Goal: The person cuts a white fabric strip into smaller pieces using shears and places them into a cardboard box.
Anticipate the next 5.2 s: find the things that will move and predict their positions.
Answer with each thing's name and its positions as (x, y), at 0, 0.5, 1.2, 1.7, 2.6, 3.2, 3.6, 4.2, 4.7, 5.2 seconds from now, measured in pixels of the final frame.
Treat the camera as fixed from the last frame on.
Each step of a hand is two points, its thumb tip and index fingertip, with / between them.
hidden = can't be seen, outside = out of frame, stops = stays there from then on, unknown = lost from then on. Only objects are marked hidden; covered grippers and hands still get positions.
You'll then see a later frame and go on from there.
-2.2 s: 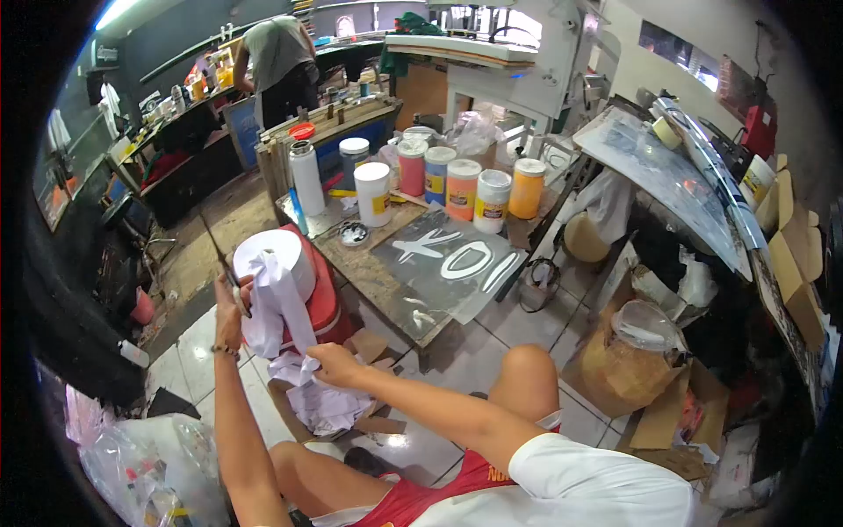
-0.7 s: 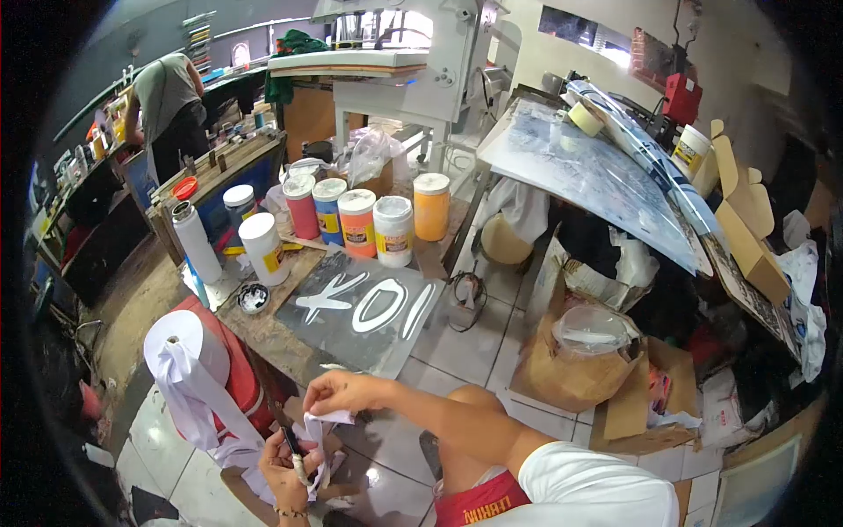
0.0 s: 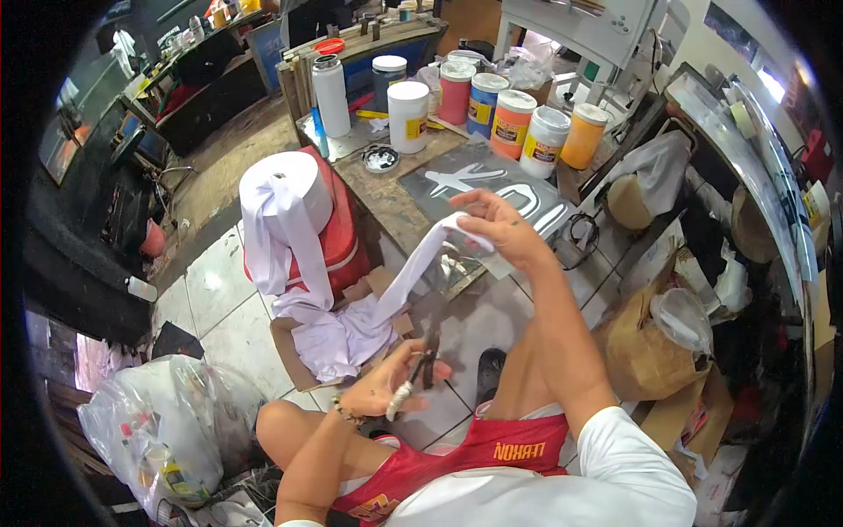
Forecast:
large metal shears with wrapped handle: (429, 345) (423, 320) (430, 311) (420, 318) (424, 313) (415, 310) (389, 296) (333, 269) (274, 280) (379, 321)
long white fabric strip: (416, 263) (405, 279) (419, 281) (411, 291) (406, 286) (407, 292) (415, 293) (368, 323) (381, 298) (411, 273)
left hand: (431, 406)/(436, 343) (439, 369)/(432, 314) (438, 374)/(431, 318) (436, 384)/(434, 318) (433, 368)/(429, 322) (430, 359)/(423, 304) (415, 342)/(400, 291) (368, 317)/(341, 278) (281, 321)/(266, 296) (383, 365)/(393, 314)
right hand: (459, 217)/(452, 201) (461, 270)/(443, 234) (447, 260)/(449, 264) (432, 275)/(438, 279) (434, 260)/(433, 260) (429, 284)/(423, 283) (426, 288)/(417, 283) (372, 307)/(365, 310) (398, 264)/(398, 235) (439, 236)/(432, 208)

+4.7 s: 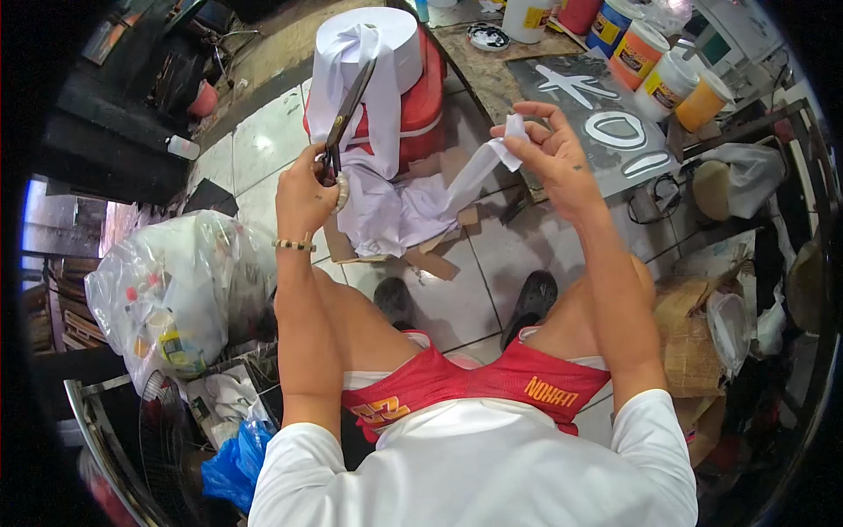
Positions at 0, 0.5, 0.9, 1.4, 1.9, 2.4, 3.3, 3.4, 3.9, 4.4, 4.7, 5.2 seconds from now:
large metal shears with wrapped handle: (340, 128) (470, 196) (518, 216) (495, 189) (511, 210) (511, 209) (509, 200) (511, 192) (494, 172) (435, 142) (401, 127) (455, 159)
long white fabric strip: (474, 171) (515, 155) (511, 178) (504, 152) (518, 165) (514, 168) (502, 176) (510, 168) (520, 185) (463, 199) (464, 196) (475, 202)
left hand: (337, 176)/(326, 145) (466, 250)/(484, 195) (511, 275)/(524, 235) (496, 258)/(506, 195) (505, 274)/(519, 216) (500, 290)/(522, 210) (508, 273)/(516, 197) (503, 266)/(514, 207) (498, 247)/(494, 189) (469, 188)/(435, 149) (396, 173)/(381, 144) (438, 192)/(433, 158)
right hand: (510, 137)/(514, 107) (560, 125)/(558, 93) (578, 135)/(575, 95) (586, 156)/(575, 93) (577, 143)/(557, 139) (549, 159)/(524, 140) (531, 180)/(507, 165) (532, 174)/(510, 160) (534, 181)/(533, 167) (461, 170)/(454, 189) (463, 168)/(465, 157) (475, 154)/(464, 156)

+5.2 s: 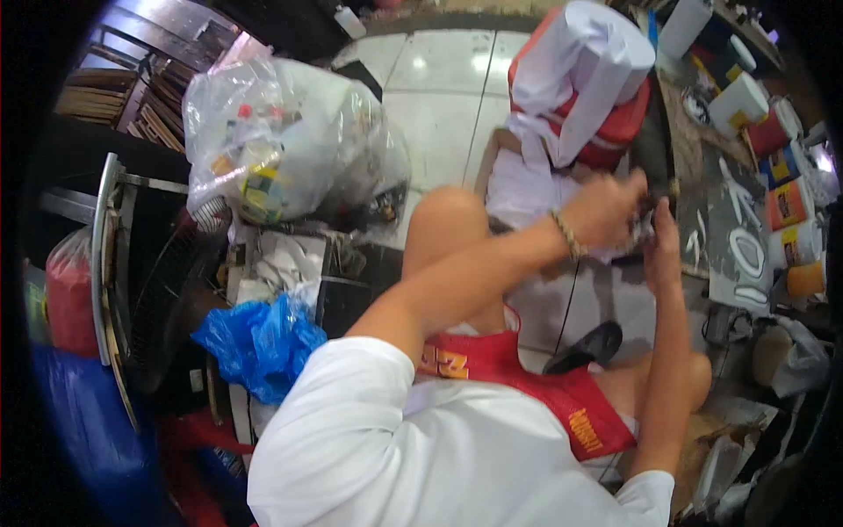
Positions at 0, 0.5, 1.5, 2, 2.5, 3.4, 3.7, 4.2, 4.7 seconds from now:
large metal shears with wrapped handle: (655, 195) (658, 217) (703, 223) (682, 236) (681, 233) (672, 328) (680, 264) (673, 256) (677, 275)
long white fabric strip: (637, 237) (636, 245) (632, 261) (642, 242) (652, 222) (706, 238) (697, 237) (701, 220) (699, 239)
left hand: (624, 211)/(640, 182) (611, 246)/(629, 218) (663, 242)/(660, 216) (647, 266)/(652, 228) (649, 268)/(668, 222) (639, 371)/(664, 338) (662, 321)/(677, 278) (657, 286)/(668, 263) (644, 320)/(672, 289)
right hand: (667, 202)/(646, 194) (630, 210)/(620, 230) (683, 208)/(667, 215) (676, 214)/(659, 222) (681, 218)/(662, 233) (757, 245)/(767, 227) (746, 261)/(767, 219) (746, 271)/(763, 219) (743, 261)/(722, 242)

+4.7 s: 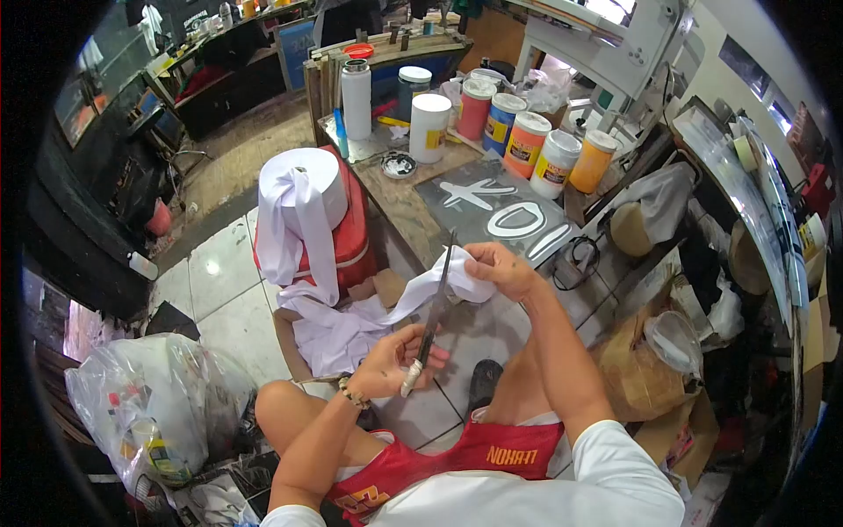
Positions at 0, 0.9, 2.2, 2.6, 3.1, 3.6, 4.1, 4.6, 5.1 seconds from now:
large metal shears with wrapped handle: (432, 323) (431, 322) (424, 313) (389, 279) (330, 259) (334, 278) (444, 325) (415, 309) (424, 321)
long white fabric strip: (421, 287) (420, 301) (406, 312) (411, 307) (394, 314) (405, 300) (418, 280) (399, 272) (410, 284)
left hand: (433, 374)/(440, 333) (435, 358)/(443, 322) (435, 360)/(434, 317) (418, 332)/(394, 290) (336, 303)/(321, 274) (351, 314)/(336, 283) (439, 377)/(452, 343) (428, 358)/(426, 313) (425, 369)/(432, 324)
right hand: (467, 263)/(449, 264) (445, 281)/(437, 281) (432, 285)/(425, 287) (408, 302)/(397, 295) (404, 287)/(397, 269) (431, 261)/(436, 231) (475, 245)/(471, 210) (477, 259)/(466, 217) (474, 255)/(464, 255)

